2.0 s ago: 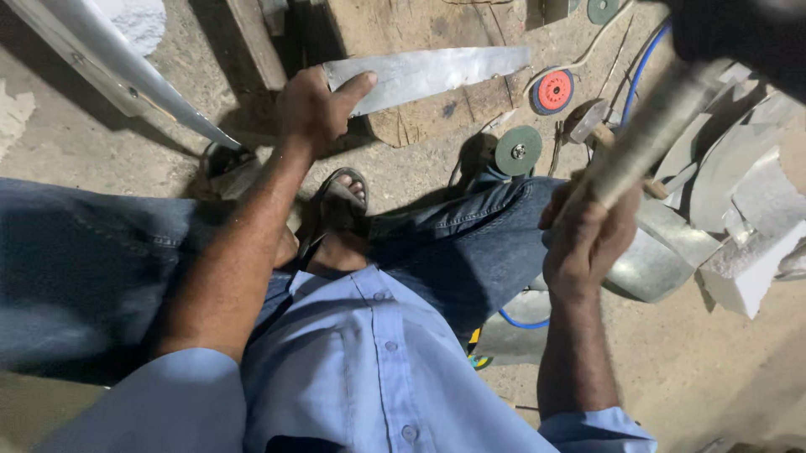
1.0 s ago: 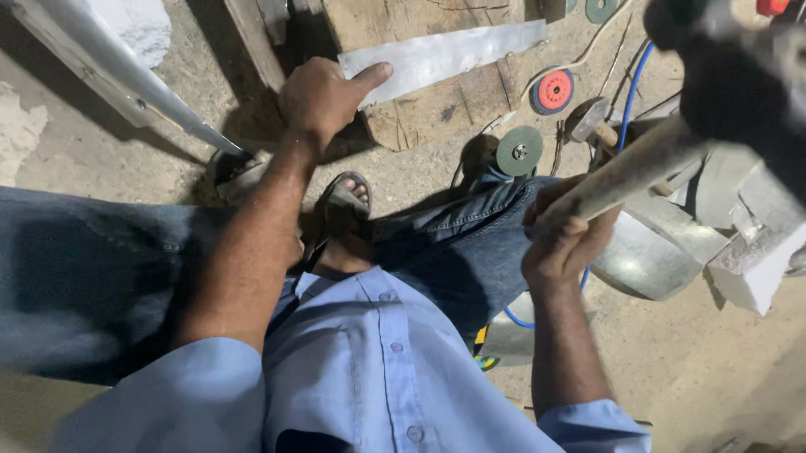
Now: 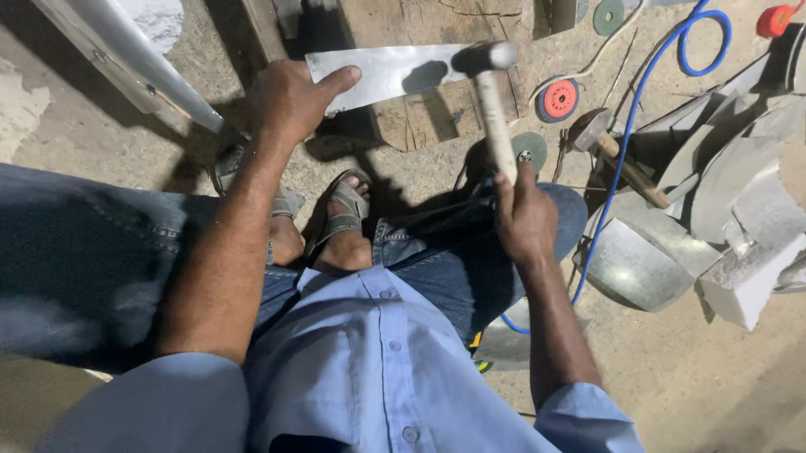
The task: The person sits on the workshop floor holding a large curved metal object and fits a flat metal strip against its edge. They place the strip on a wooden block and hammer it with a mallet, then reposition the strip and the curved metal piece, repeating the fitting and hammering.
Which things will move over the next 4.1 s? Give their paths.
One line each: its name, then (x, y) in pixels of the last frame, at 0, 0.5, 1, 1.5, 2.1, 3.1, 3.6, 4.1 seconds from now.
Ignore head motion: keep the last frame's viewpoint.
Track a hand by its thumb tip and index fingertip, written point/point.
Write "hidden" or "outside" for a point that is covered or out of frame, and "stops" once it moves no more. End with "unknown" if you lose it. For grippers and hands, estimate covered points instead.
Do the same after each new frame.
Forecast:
tapered sheet metal strip: (405, 69) (410, 66) (427, 65) (461, 58) (464, 54) (435, 42) (439, 61) (434, 67)
ball-peen hammer with white handle: (492, 111) (555, 95) (493, 105) (648, 93) (665, 130) (555, 107) (653, 171) (589, 133)
left hand: (357, 77)/(317, 100) (354, 77)/(312, 109) (378, 70)/(341, 101) (400, 61)/(331, 24) (403, 58)/(348, 10) (378, 71)/(317, 22) (385, 82)/(316, 5) (379, 87)/(312, 2)
right hand: (504, 176)/(517, 174) (528, 173)/(529, 167) (503, 166)/(510, 165) (572, 197)/(563, 195) (549, 196)/(557, 191) (516, 188)/(523, 186) (537, 212)/(537, 197) (522, 189)/(532, 186)

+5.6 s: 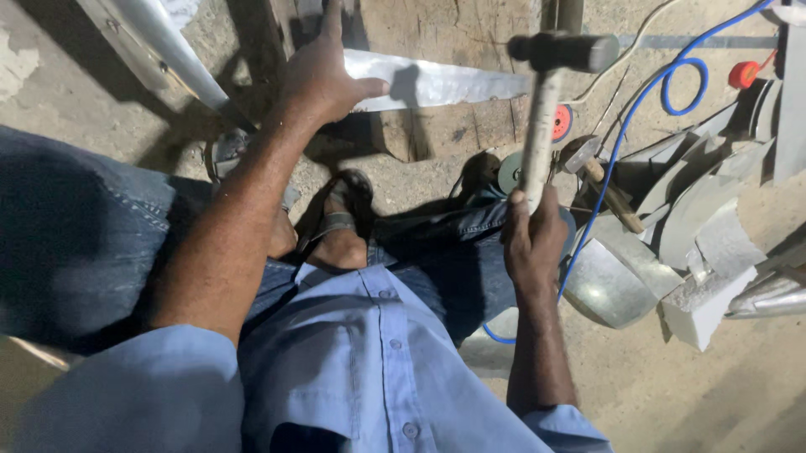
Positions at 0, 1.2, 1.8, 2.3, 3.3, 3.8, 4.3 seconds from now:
tapered sheet metal strip: (428, 84) (390, 75) (376, 68) (347, 75) (382, 134) (379, 143) (390, 151)
ball-peen hammer with white handle: (544, 113) (566, 127) (497, 149) (473, 184) stops
left hand: (383, 89)/outside (352, 78)/(309, 12) (326, 65)/(289, 20) (286, 103)/(261, 76) (222, 201)/(227, 159) (243, 208)/(246, 176) (278, 199)/(275, 179)
right hand: (513, 191)/(518, 200) (524, 197)/(525, 201) (485, 205)/(478, 204) (429, 198)/(419, 157) (369, 219)/(365, 179) (367, 227)/(367, 183) (409, 231)/(367, 189)

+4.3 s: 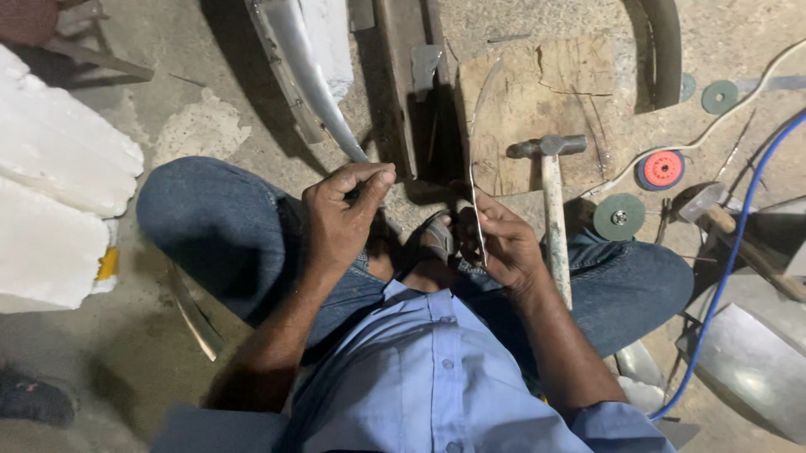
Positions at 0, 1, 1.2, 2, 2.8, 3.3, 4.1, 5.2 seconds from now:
tapered sheet metal strip: (471, 157) (496, 179) (461, 118) (504, 106) (529, 105) (525, 103) (509, 107) (522, 103)
ball-peen hammer with white handle: (554, 205) (554, 205) (554, 205) (591, 162) (666, 122) (686, 148) (629, 117) (617, 131)
left hand: (387, 176)/(387, 165) (456, 164)/(425, 155) (438, 121)/(406, 134) (486, 115)/(445, 110) (507, 110)/(463, 105) (502, 109)/(462, 92) (484, 111)/(442, 107) (498, 110)/(456, 100)
right hand: (484, 219)/(453, 191) (538, 192)/(531, 151) (574, 197)/(604, 164) (579, 213)/(592, 199) (627, 191)/(626, 185) (634, 206)/(627, 193) (616, 185)/(611, 187) (602, 185)/(599, 183)

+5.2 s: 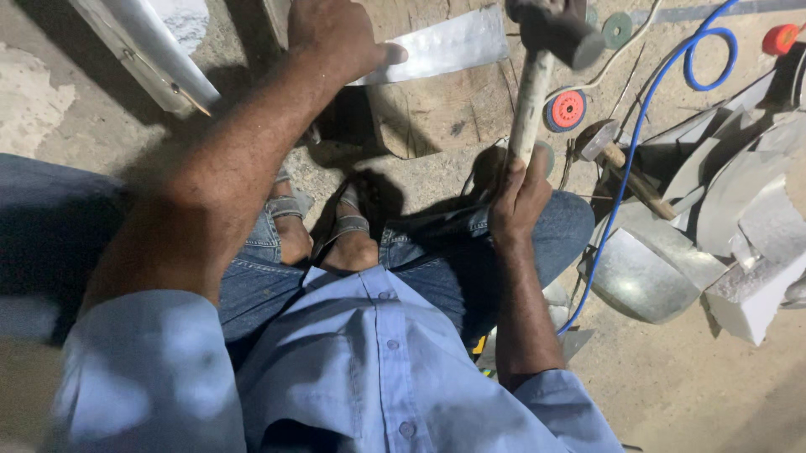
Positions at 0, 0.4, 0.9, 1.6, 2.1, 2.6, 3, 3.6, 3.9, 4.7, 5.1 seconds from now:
tapered sheet metal strip: (428, 52) (429, 51) (409, 62) (401, 65) (386, 76) (400, 71) (425, 62) (429, 57) (430, 54) (437, 49) (441, 54)
ball-peen hammer with white handle: (533, 91) (552, 120) (487, 90) (495, 84) (523, 93) (477, 95) (522, 76) (471, 91) (486, 102) (520, 115) (511, 111)
left hand: (402, 61)/(350, 48) (405, 59)/(352, 46) (389, 71)/(334, 53) (374, 78)/(319, 60) (362, 87)/(305, 69) (380, 77)/(326, 56) (397, 73)/(347, 68) (407, 63)/(353, 60) (408, 63)/(353, 58) (378, 65)/(337, 86) (388, 69)/(348, 88)
right hand: (520, 155)/(516, 150) (533, 169)/(527, 152) (499, 147)/(509, 153) (503, 145)/(511, 145) (520, 145)/(517, 150) (487, 157)/(491, 159) (509, 152)/(505, 156) (478, 148)/(493, 152) (488, 156)/(497, 155) (504, 171)/(499, 162) (507, 160)/(505, 153)

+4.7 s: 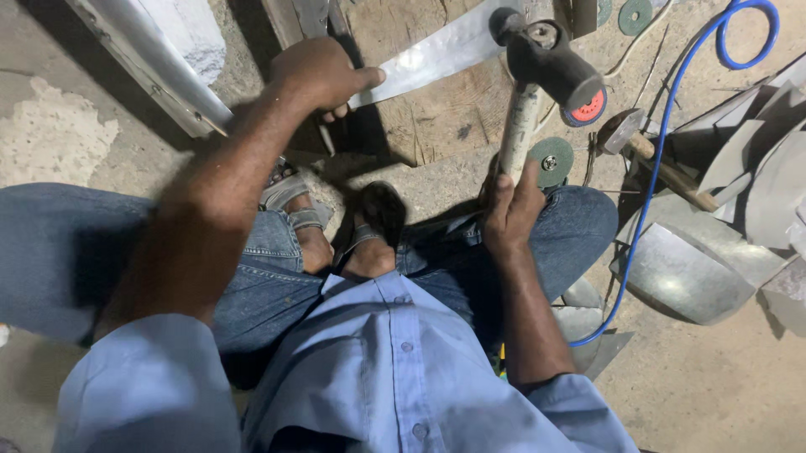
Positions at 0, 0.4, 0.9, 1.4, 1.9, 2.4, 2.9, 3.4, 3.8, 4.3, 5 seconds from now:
tapered sheet metal strip: (435, 58) (440, 62) (428, 63) (404, 74) (382, 62) (297, 149) (307, 163) (268, 155) (250, 133) (228, 110) (164, 26)
ball-peen hammer with white handle: (523, 116) (513, 112) (481, 96) (507, 106) (477, 148) stops
left hand: (378, 79)/(340, 102) (389, 81)/(352, 103) (378, 84)/(331, 97) (351, 98)/(313, 115) (311, 88)/(287, 111) (298, 233)/(267, 201) (259, 210)/(245, 151) (258, 174)/(267, 176) (213, 193)/(203, 152) (186, 214)/(168, 205) (199, 204)/(198, 207)
right hand: (505, 174)/(502, 165) (508, 163)/(508, 155) (496, 151)/(506, 158) (498, 165)/(491, 181) (448, 188)/(471, 155) (302, 152)/(309, 127) (315, 235)/(306, 182) (292, 242)/(307, 158) (266, 214)/(278, 131) (255, 181)/(267, 108) (189, 87)/(196, 11)

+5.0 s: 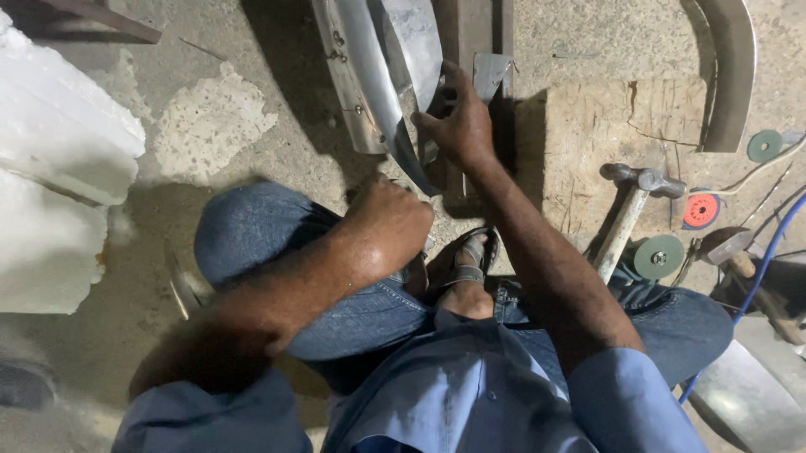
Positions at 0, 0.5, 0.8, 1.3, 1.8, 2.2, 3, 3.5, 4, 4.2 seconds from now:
tapered sheet metal strip: (419, 69) (421, 65) (410, 65) (407, 65) (405, 67) (406, 67) (413, 37) (409, 41) (408, 58) (406, 58)
left hand: (415, 226)/(408, 227) (419, 228)/(414, 220) (416, 234)/(416, 217) (422, 229)/(420, 210) (426, 230)/(420, 205) (427, 218)/(426, 205) (452, 206)/(454, 181) (433, 218)/(441, 189) (433, 208)/(435, 188) (433, 209)/(433, 193)
right hand: (416, 121)/(448, 64) (417, 99)/(427, 76) (404, 100)/(413, 68) (404, 89)/(417, 46) (398, 100)/(417, 49) (398, 102)/(420, 52) (409, 92)/(430, 43) (406, 101)/(424, 56) (414, 92)/(421, 56) (410, 93)/(420, 56)

